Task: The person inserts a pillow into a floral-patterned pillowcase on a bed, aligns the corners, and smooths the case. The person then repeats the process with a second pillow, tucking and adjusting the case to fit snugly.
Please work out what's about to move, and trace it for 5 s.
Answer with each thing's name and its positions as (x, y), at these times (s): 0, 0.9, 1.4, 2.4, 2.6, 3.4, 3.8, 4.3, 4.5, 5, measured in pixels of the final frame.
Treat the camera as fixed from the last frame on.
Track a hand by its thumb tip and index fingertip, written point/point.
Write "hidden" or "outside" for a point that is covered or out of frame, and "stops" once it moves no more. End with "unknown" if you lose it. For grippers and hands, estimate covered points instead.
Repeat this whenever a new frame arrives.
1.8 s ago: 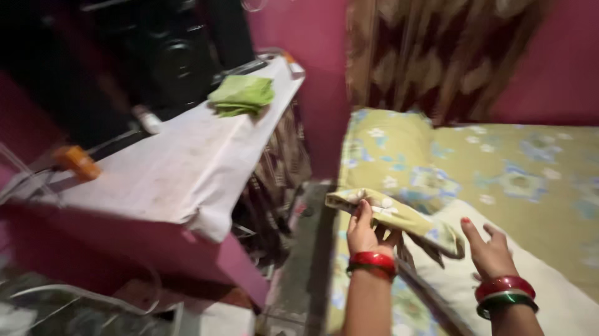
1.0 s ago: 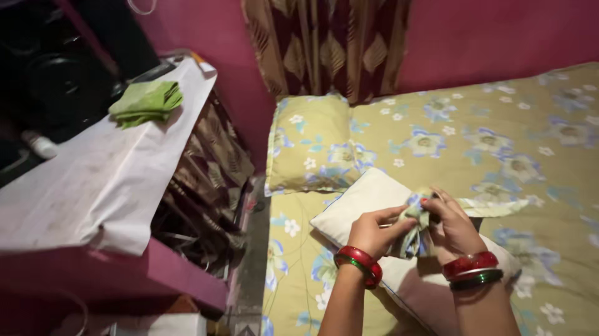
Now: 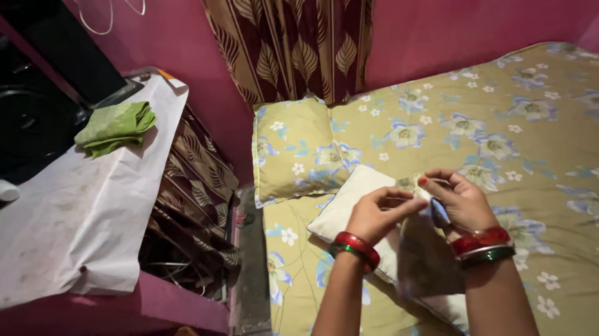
green floral pillowcase: (426, 238) (388, 209) (401, 211) (385, 252) (363, 255) (356, 271) (343, 271) (325, 276) (299, 248) (262, 220)
left hand: (414, 204)/(407, 201) (310, 194)/(291, 192) (381, 199)/(383, 192) (358, 211)/(361, 209) (301, 207)/(307, 204) (312, 226)/(311, 224) (308, 236)/(294, 223) (255, 247)/(250, 215) (195, 251)/(186, 231) (155, 300)/(143, 274)
right hand: (425, 182)/(426, 176) (475, 177)/(466, 170) (421, 185)/(410, 159) (415, 237)/(411, 223) (423, 232)/(425, 215) (365, 233)/(366, 237) (348, 220)/(347, 226) (353, 249)/(353, 235) (351, 222)/(352, 220) (313, 167)/(286, 163)

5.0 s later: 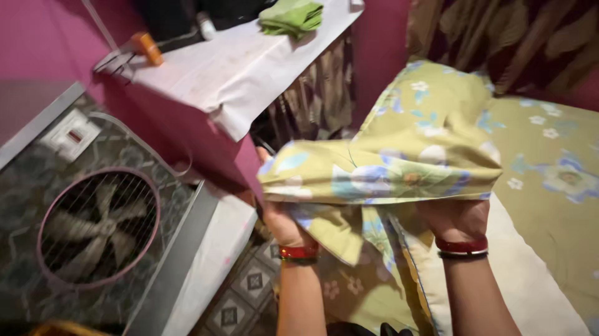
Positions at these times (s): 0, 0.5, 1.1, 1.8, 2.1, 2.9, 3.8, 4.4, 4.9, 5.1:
green floral pillowcase: (379, 177) (376, 253) (373, 252) (373, 252) (381, 262) (417, 314) (417, 314) (417, 314) (429, 288) (488, 295)
white pillow: (496, 275) (496, 275) (508, 289) (510, 284) (529, 290) outside outside outside (574, 289) (574, 289)
left hand: (266, 185)/(266, 159) (330, 278)/(317, 265) (412, 298)/(405, 285) (433, 326)/(410, 303) (438, 328)/(414, 292) outside (552, 331)/(521, 310) (500, 310)/(480, 294) (488, 305)/(469, 296) (500, 282)/(475, 261)
right hand: (484, 158)/(452, 136) (445, 240)/(441, 231) (445, 331)/(464, 287) (460, 312)/(454, 280) (513, 281)/(504, 264) outside (512, 263)/(494, 249) (508, 254)/(504, 245) (422, 263)/(403, 255) (461, 239)/(441, 232)

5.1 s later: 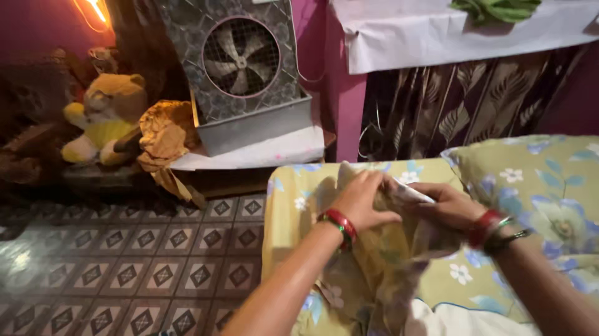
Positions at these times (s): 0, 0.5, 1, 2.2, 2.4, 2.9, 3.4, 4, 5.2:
green floral pillowcase: (384, 238) (439, 182) (422, 258) (462, 211) (478, 217) (433, 200) (411, 210) (423, 223) (478, 233)
white pillow: (459, 323) (459, 323) (459, 323) (459, 323) (459, 323) (459, 323) (459, 323) (459, 323) outside
left hand: (394, 220)/(390, 190) (384, 138)/(387, 130) (425, 166)/(433, 155) (339, 93)/(339, 80) (324, 83)/(319, 84) (380, 145)/(352, 86) (337, 221)/(314, 205) (332, 236)/(340, 230) (451, 258)/(418, 227)
right hand: (413, 205)/(403, 191) (554, 95)/(537, 83) (457, 206)/(450, 194) outside outside (473, 141)/(498, 88) (436, 264)/(470, 252) (529, 267)/(525, 260) (542, 295)/(558, 283)

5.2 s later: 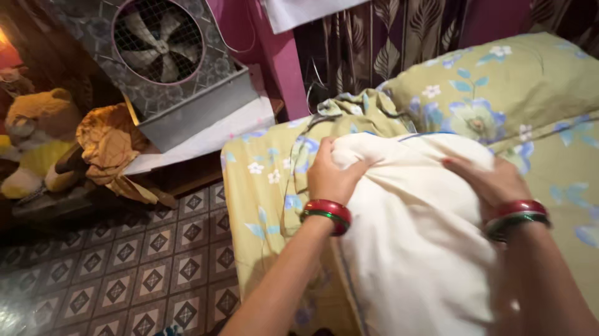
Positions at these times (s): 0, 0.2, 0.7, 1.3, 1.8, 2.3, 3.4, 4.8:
green floral pillowcase: (351, 126) (351, 126) (357, 128) (347, 119) (345, 114) (328, 102) (337, 131) (324, 121)
white pillow: (426, 238) (396, 257) (386, 248) (375, 236) (363, 243) (368, 242) (377, 221) (384, 223)
left hand: (369, 168)/(343, 153) (341, 210)/(331, 185) (306, 197)/(310, 189) (309, 183)/(312, 180) (323, 169)/(320, 168) (314, 174)/(318, 168) (298, 198)/(301, 197) (297, 195)/(299, 191)
right hand: (447, 179)/(462, 169) (410, 190)/(438, 196) (391, 201)/(402, 177) (383, 191)/(387, 174) (349, 196)/(345, 174) (383, 182)/(381, 175) (307, 223)/(315, 177) (313, 192)/(313, 177)

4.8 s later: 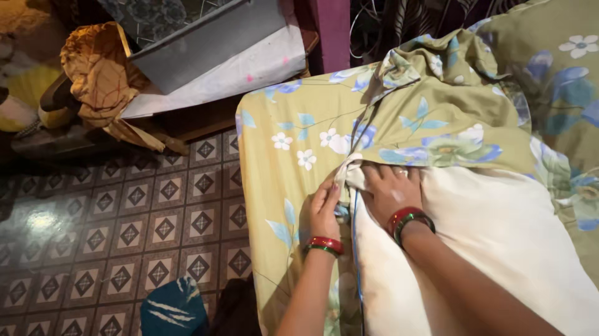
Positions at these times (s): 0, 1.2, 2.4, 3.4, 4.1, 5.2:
green floral pillowcase: (440, 117) (442, 130) (427, 164) (432, 178) (414, 171) (419, 188)
white pillow: (468, 257) (476, 298) outside (405, 320) (396, 317) (394, 305)
left hand: (337, 184)/(340, 177) (381, 220)/(351, 189) (497, 278)/(502, 258) (446, 247)/(436, 226) (388, 217)/(385, 217) (343, 230)/(344, 221)
right hand: (363, 188)/(366, 166) (451, 211)/(488, 178) (516, 265)/(554, 249) (503, 261)/(493, 276) (448, 230)/(464, 205) (363, 214)/(369, 210)

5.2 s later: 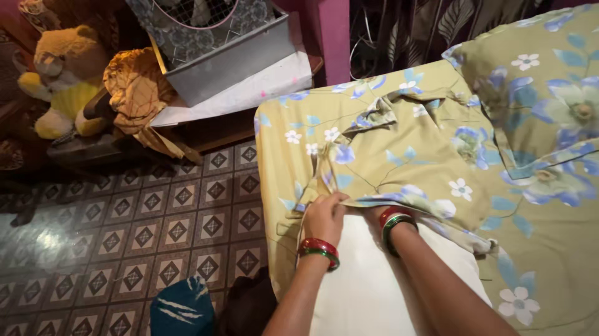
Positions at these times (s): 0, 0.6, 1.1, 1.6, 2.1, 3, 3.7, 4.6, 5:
green floral pillowcase: (402, 163) (408, 172) (403, 170) (406, 169) (405, 164) (410, 171) (410, 177) (414, 180) (413, 171)
white pillow: (388, 275) (394, 278) (385, 269) (388, 268) (389, 259) (392, 276) (395, 287) (403, 292) (387, 273)
left hand: (343, 199)/(344, 193) (355, 222)/(331, 208) (324, 194)/(307, 181) (323, 202)/(316, 198) (322, 217)/(321, 219) (382, 207)/(391, 178) (394, 234)/(374, 223) (389, 245)/(373, 224) (449, 253)/(436, 221)
right hand: (360, 194)/(365, 195) (379, 210)/(388, 199) (334, 195)/(342, 189) (336, 194)/(343, 196) (382, 192)/(389, 190) (409, 221)/(423, 210) (403, 219)/(407, 218) (468, 241)/(489, 226) (468, 221)/(462, 214)

